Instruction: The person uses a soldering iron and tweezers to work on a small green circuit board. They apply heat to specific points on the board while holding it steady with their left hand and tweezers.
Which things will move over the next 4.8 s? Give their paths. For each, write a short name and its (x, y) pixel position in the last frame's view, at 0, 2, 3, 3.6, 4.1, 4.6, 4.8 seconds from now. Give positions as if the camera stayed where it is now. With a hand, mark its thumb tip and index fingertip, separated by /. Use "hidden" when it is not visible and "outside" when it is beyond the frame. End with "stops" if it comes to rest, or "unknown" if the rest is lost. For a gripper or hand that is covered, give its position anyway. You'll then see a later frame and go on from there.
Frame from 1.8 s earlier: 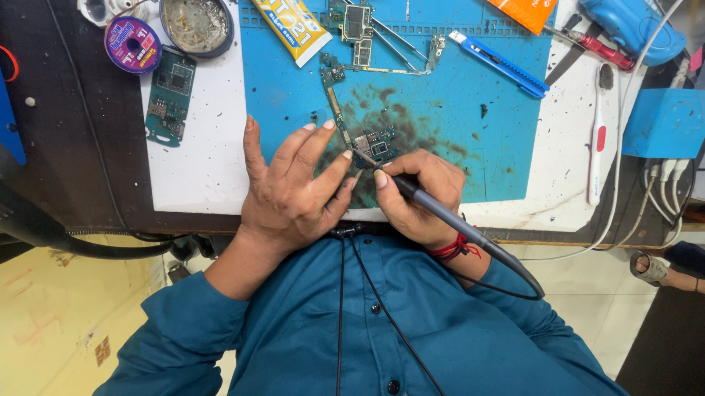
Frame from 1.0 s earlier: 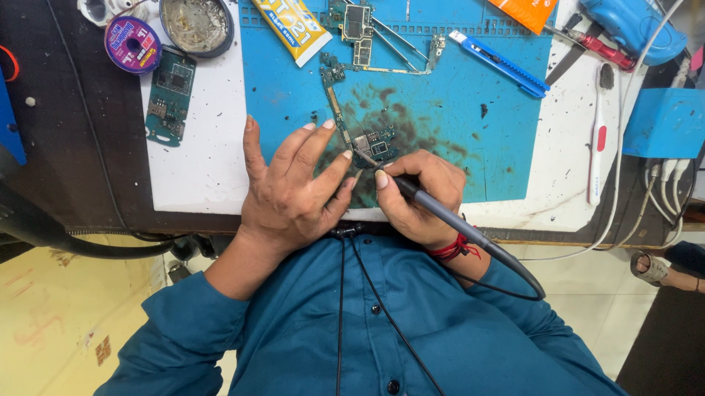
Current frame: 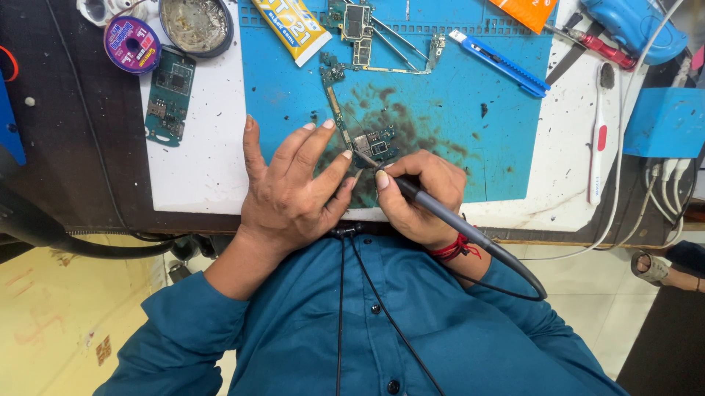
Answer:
grey soldering iron: (436, 207) (412, 220) (417, 182) (456, 186) (450, 209) stops
green L-shaped circuit board with long narrow arm: (369, 143) (371, 188) (364, 153) (360, 158) (356, 143) stops
right hand: (381, 172)/(392, 171) (366, 200)/(405, 162) (388, 167)/(423, 127) (435, 164)/(446, 128) (411, 175)/(417, 158) (405, 176)/(409, 161) (401, 170)/(407, 156)

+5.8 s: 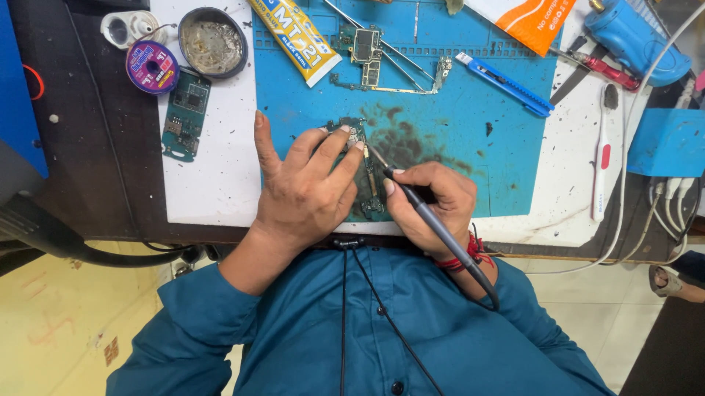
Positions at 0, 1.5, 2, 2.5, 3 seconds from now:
right hand: (362, 150)/(373, 141) (369, 161)/(378, 152) (335, 128)/(347, 114) (371, 164)/(379, 155) (368, 162)/(378, 150)

